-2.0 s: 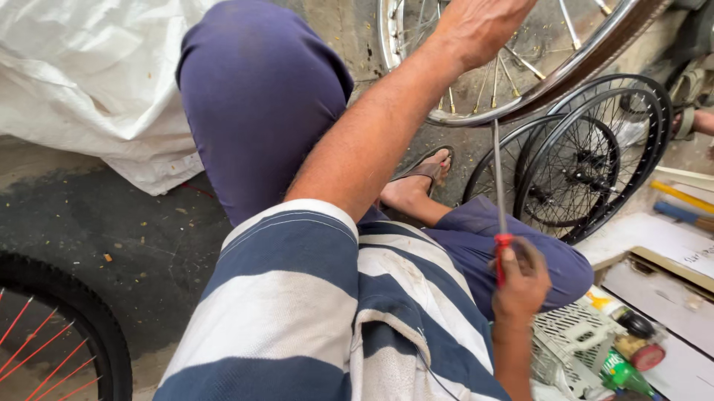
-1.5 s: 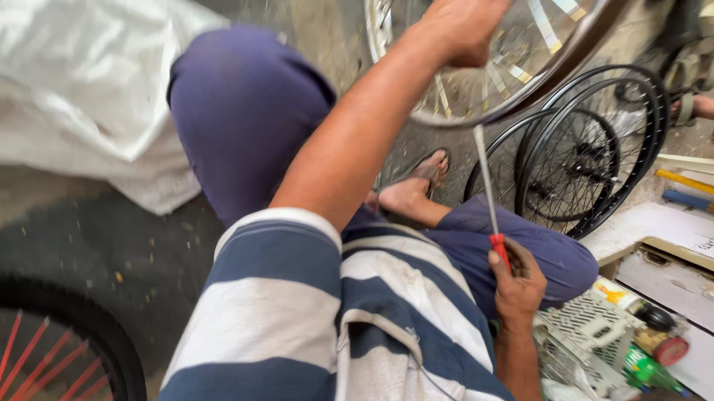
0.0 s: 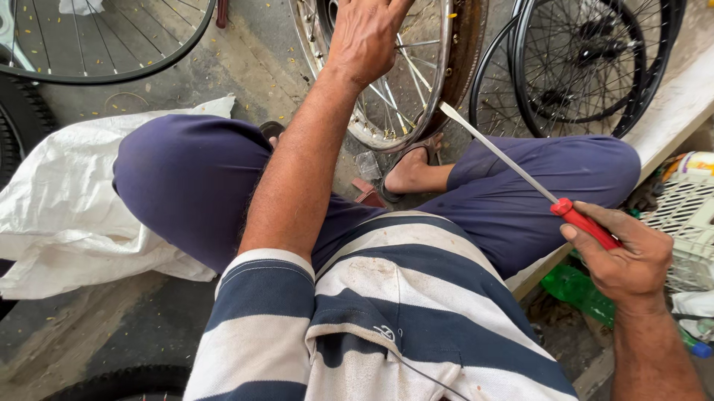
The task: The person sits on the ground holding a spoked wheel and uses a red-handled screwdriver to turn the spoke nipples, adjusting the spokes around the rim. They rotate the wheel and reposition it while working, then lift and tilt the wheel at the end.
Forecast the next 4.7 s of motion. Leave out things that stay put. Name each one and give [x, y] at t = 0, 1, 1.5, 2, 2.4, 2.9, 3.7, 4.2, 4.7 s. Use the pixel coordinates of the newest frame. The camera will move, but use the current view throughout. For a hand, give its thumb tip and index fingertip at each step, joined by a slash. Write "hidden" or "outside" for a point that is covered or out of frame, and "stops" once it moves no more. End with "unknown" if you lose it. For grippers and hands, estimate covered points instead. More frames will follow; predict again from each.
chrome spoked wheel: [390, 22] hidden hidden hidden [408, 20] [405, 21] [394, 2] [401, 21] [406, 25]
long red-handled screwdriver: [533, 183] [511, 185] [547, 185] [551, 190] [544, 199] [547, 193] [532, 186] [540, 194] [613, 183]
right hand: [569, 224]/[583, 207] [550, 233]/[553, 212] [581, 232]/[589, 217] [576, 246]/[602, 217] [579, 242]/[578, 222] [584, 233]/[589, 218] [570, 227]/[576, 213] [571, 243]/[587, 218] [648, 243]/[663, 226]

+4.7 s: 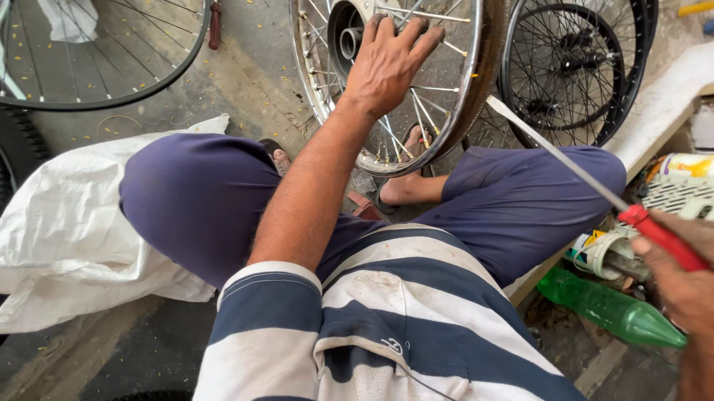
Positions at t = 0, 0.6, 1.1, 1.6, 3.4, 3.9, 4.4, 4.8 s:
chrome spoked wheel: [393, 42] [403, 59] [403, 57] [415, 51] [415, 48] [415, 50] [411, 48] [406, 38]
long red-handled screwdriver: [600, 187] [601, 182] [610, 180] hidden hidden [649, 153] [628, 166] [638, 148]
left hand: [402, 57]/[438, 26] [416, 77]/[444, 61] [424, 74]/[452, 57] [441, 72]/[469, 52] [438, 73]/[468, 55] [438, 71]/[467, 54] [436, 72]/[462, 53] [424, 76]/[453, 56]
right hand: [638, 244]/[650, 227] [667, 227]/[670, 212] [692, 202]/[695, 184] unknown

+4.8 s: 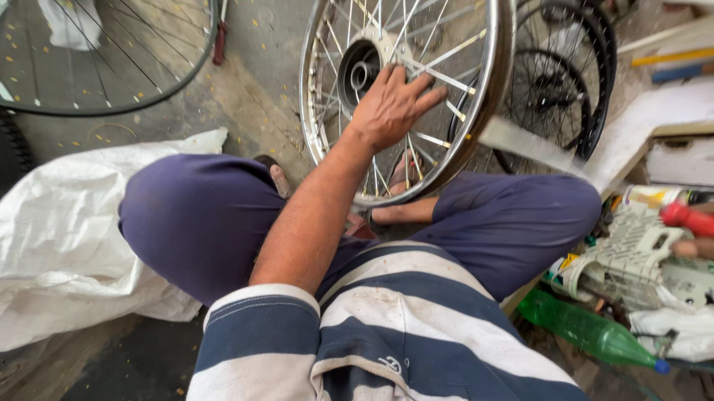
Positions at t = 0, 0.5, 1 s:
chrome spoked wheel: [402, 69] [396, 61] [383, 75]
long red-handled screwdriver: [602, 180] [551, 11] [511, 39]
left hand: [416, 104]/[444, 88] [411, 112]/[431, 68] [417, 73]/[389, 28]
right hand: [652, 209]/[665, 199] [486, 104]/[507, 91] [451, 143]/[470, 133]

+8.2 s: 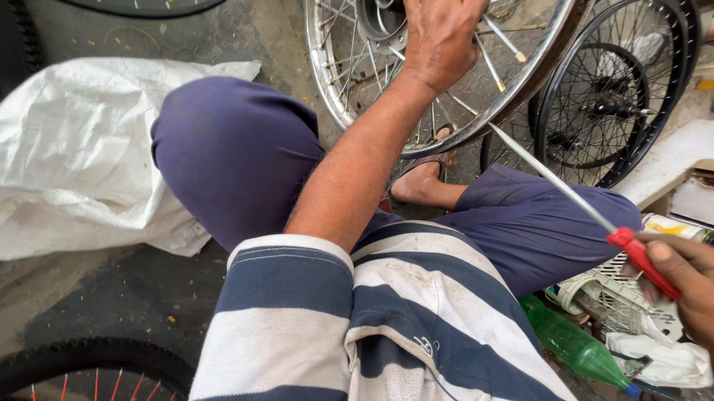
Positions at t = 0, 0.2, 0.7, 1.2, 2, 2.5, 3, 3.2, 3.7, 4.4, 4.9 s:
chrome spoked wheel: hidden [440, 2] outside [437, 13] [432, 23] [429, 20] [428, 22] [428, 23] [427, 17] [417, 13] [423, 8]
long red-handled screwdriver: [585, 207] [590, 197] [578, 201] [572, 213] [572, 211] [577, 206] [561, 214] [559, 223] [563, 210] [535, 214] [581, 185]
right hand: [638, 255]/[638, 235] [635, 245]/[653, 227] [616, 251]/[637, 214] [617, 257]/[612, 239] [613, 256]/[619, 235] [618, 260]/[631, 238] [597, 267]/[614, 227] [598, 268]/[612, 235] [599, 254]/[614, 231] [576, 248]/[579, 228] [609, 243]/[624, 224]

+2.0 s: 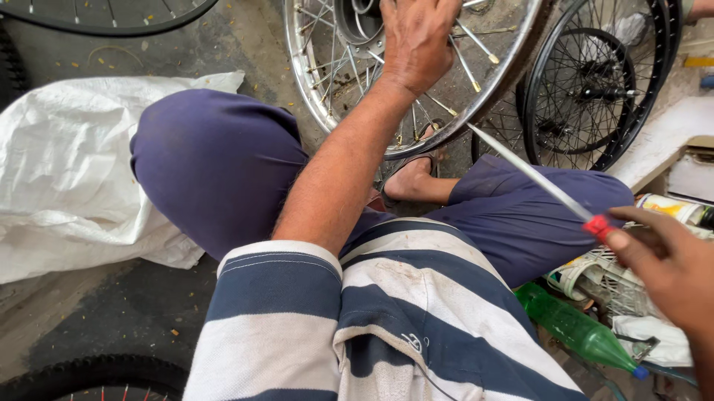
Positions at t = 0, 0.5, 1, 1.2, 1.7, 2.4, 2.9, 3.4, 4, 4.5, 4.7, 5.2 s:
chrome spoked wheel: [409, 20] [406, 18] [406, 20] [406, 20] [404, 15] [393, 12] [400, 6] [401, 8] outside outside outside outside
long red-handled screwdriver: [563, 197] [568, 192] [553, 200] [553, 210] [554, 196] [527, 203] [569, 170] [563, 172] [552, 168] [564, 160] [559, 168] [567, 172]
right hand: [607, 238]/[612, 217] [613, 243]/[625, 220] [593, 251]/[607, 210] [594, 252]/[605, 218] [594, 238]/[607, 213] [570, 233]/[571, 213] [602, 226]/[615, 206] [596, 224]/[610, 203] [583, 210]/[586, 192] [591, 213]/[615, 184] [593, 208]/[587, 189] [610, 218]/[615, 200]

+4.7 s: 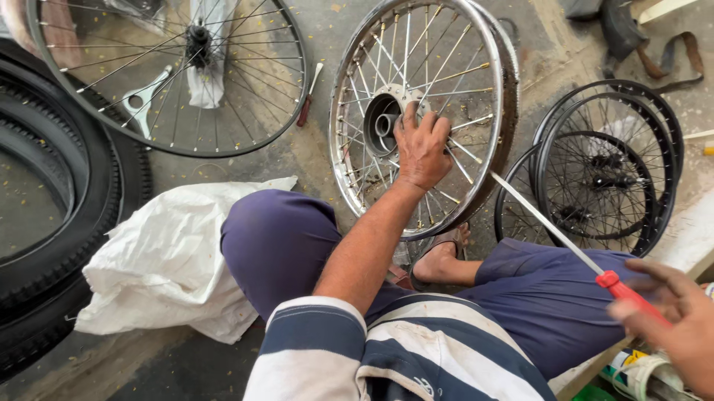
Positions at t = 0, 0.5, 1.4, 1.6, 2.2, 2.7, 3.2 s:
chrome spoked wheel: [422, 117] [423, 124] [422, 126] [419, 127] [413, 125] [418, 132] [420, 130]
long red-handled screwdriver: [582, 256] [588, 259] [589, 268] [594, 259] [638, 163] [634, 179] [636, 180]
left hand: [441, 145]/[445, 128] [452, 147]/[448, 132] [444, 147]/[447, 132] [440, 152]/[444, 135] [431, 153]/[428, 137] [438, 162]/[436, 145] [432, 157]/[437, 143]
right hand: [627, 295]/[616, 277] [642, 304]/[645, 286] [630, 310]/[626, 287] [643, 315]/[657, 286] [691, 186]/[672, 178] [689, 175]/[672, 174] [685, 168]/[672, 171]

